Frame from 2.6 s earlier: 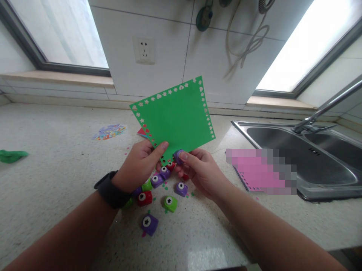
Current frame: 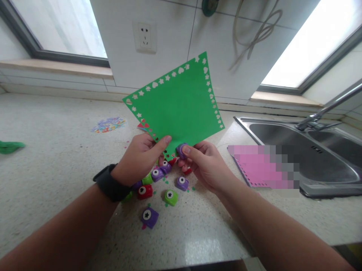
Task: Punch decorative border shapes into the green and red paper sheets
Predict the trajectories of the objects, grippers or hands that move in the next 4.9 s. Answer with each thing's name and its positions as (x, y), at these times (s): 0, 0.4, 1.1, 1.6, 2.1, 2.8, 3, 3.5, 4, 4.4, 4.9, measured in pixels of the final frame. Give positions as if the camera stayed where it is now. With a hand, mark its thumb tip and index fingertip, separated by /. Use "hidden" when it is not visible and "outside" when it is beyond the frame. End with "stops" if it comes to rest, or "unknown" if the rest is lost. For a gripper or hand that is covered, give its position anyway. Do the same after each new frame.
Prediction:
green paper sheet: (176, 105) (173, 105) (164, 111) (164, 112) (159, 112) (154, 110) (154, 110) (154, 110) (155, 112) (154, 111) (153, 107)
purple craft punch: (182, 151) (185, 147) (193, 147) (190, 155) stops
green craft punch: (148, 179) (148, 179) (148, 179) (148, 179) (148, 179) (148, 179) (148, 179) (154, 170) (161, 161) (168, 153) (205, 125)
left hand: (173, 139)/(168, 151) (171, 135)/(167, 147) (157, 127)/(163, 126) (153, 128)/(161, 126) (150, 127)/(156, 122) (147, 125)/(152, 121) (146, 124)/(150, 121) (147, 124)/(150, 122) (150, 126)/(153, 122) (156, 130)/(155, 125) (158, 131)/(156, 126)
right hand: (179, 146)/(178, 155) (184, 143)/(184, 149) (191, 145)/(195, 154) (189, 153)/(188, 159) (187, 148)/(184, 147) (164, 171)/(159, 158) (150, 198)/(142, 175) (153, 182)/(143, 169) (160, 181)/(157, 174) (171, 148)/(164, 147) (204, 129)/(209, 124)

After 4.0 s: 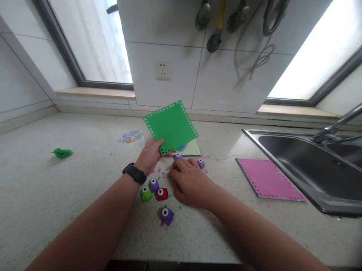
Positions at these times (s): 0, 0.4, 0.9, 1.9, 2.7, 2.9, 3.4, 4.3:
green paper sheet: (171, 128) (171, 127) (170, 125) (172, 126) (181, 132) stops
green craft punch: (176, 168) (182, 162) (213, 139) (205, 145) (195, 151) (196, 153) (194, 155) (191, 157)
left hand: (167, 139)/(169, 136) (172, 143)/(171, 138) (174, 143)/(172, 139) (176, 145)/(173, 140) (181, 147)/(179, 158) (183, 149)/(179, 161) (183, 152)/(181, 161) (183, 152)/(180, 163)
right hand: (175, 186)/(172, 180) (185, 158)/(179, 156) (211, 142)/(216, 138) (202, 148)/(206, 143) (194, 151)/(192, 153) (194, 151)/(191, 153) (191, 154)/(190, 160) (189, 155)/(190, 163)

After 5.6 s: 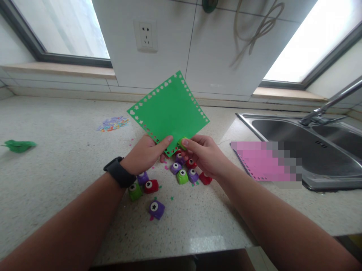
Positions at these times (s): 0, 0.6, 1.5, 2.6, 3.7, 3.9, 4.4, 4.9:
green paper sheet: (169, 113) (166, 110) (155, 109) (157, 111) (152, 107) (152, 105) (154, 107) (162, 112)
green craft punch: (183, 143) (188, 139) (169, 172) (167, 179) stops
red craft punch: (151, 186) (151, 186) (151, 186) (151, 186) (207, 125) (205, 128) (202, 129) (193, 134)
left hand: (175, 137)/(171, 148) (172, 134)/(173, 141) (159, 128)/(163, 124) (158, 129)/(162, 126) (163, 130)/(160, 121) (165, 132)/(161, 122) (167, 132)/(163, 125) (168, 133)/(168, 125)
right hand: (181, 140)/(181, 148) (186, 135)/(188, 143) (167, 180)/(163, 172) (160, 179)/(159, 172) (201, 131)/(216, 121) (198, 133)/(212, 124) (195, 135)/(208, 126) (190, 132)/(189, 133)

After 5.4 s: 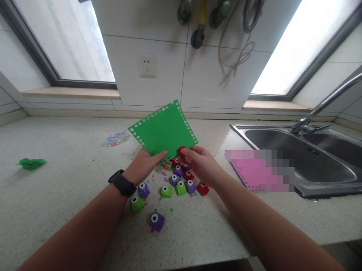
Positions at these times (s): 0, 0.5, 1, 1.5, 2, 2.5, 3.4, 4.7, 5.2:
green paper sheet: (163, 132) (165, 135) (166, 135) (165, 134) (165, 133) (165, 133) (164, 133) (166, 131) (158, 127)
left hand: (171, 150)/(173, 144) (173, 151)/(175, 143) (174, 152)/(176, 146) (175, 152)/(177, 145) (175, 152)/(176, 145) (173, 150)/(177, 144) (172, 149)/(176, 141) (173, 150)/(177, 142) (166, 146)/(168, 138)
right hand: (181, 149)/(180, 153) (178, 152)/(178, 158) (177, 153)/(178, 160) (176, 153)/(178, 163) (176, 152)/(179, 162) (177, 153)/(180, 161) (176, 153)/(179, 161) (176, 153)/(180, 162) (185, 147)/(184, 151)

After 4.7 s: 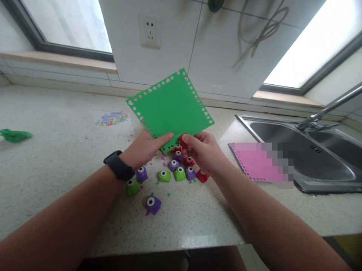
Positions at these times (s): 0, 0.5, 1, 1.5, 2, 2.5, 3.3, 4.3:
green paper sheet: (170, 109) (161, 104) (160, 104) (158, 101) (157, 104) (152, 102) stops
red craft punch: (184, 140) (191, 135) (177, 146) (163, 156) (164, 165) stops
purple craft punch: (141, 174) (141, 174) (141, 174) (141, 174) (141, 174) (141, 174) (141, 174) (152, 168)
purple star craft punch: (153, 205) (153, 205) (153, 205) (153, 205) (153, 205) (153, 205) (152, 204) (156, 181)
left hand: (177, 132)/(181, 124) (168, 127)/(171, 120) (163, 126)/(169, 122) (159, 123)/(163, 120) (162, 126)/(165, 121) (159, 125)/(159, 120) stops
right hand: (180, 136)/(183, 146) (190, 130)/(189, 135) (174, 147)/(174, 147) (160, 159)/(160, 156) (167, 153)/(167, 158) (184, 142)/(181, 144) (147, 200)/(137, 169) (149, 170)/(149, 164)

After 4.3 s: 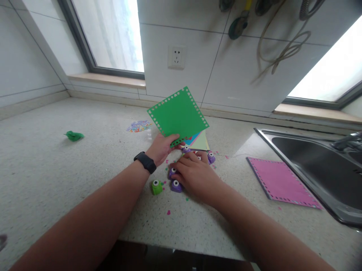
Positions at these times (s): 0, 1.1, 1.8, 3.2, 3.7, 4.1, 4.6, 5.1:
green paper sheet: (178, 116) (179, 117) (179, 117) (190, 124) stops
purple craft punch: (173, 173) (223, 134) (225, 134) (207, 146) (205, 149) stops
left hand: (182, 135)/(182, 132) (186, 137)/(184, 129) (188, 139)/(186, 131) (197, 144)/(198, 134) (198, 145)/(199, 136) stops
right hand: (172, 175)/(171, 169) (218, 139)/(224, 131) (219, 138)/(224, 133) (207, 143)/(204, 147) (205, 144)/(203, 150) stops

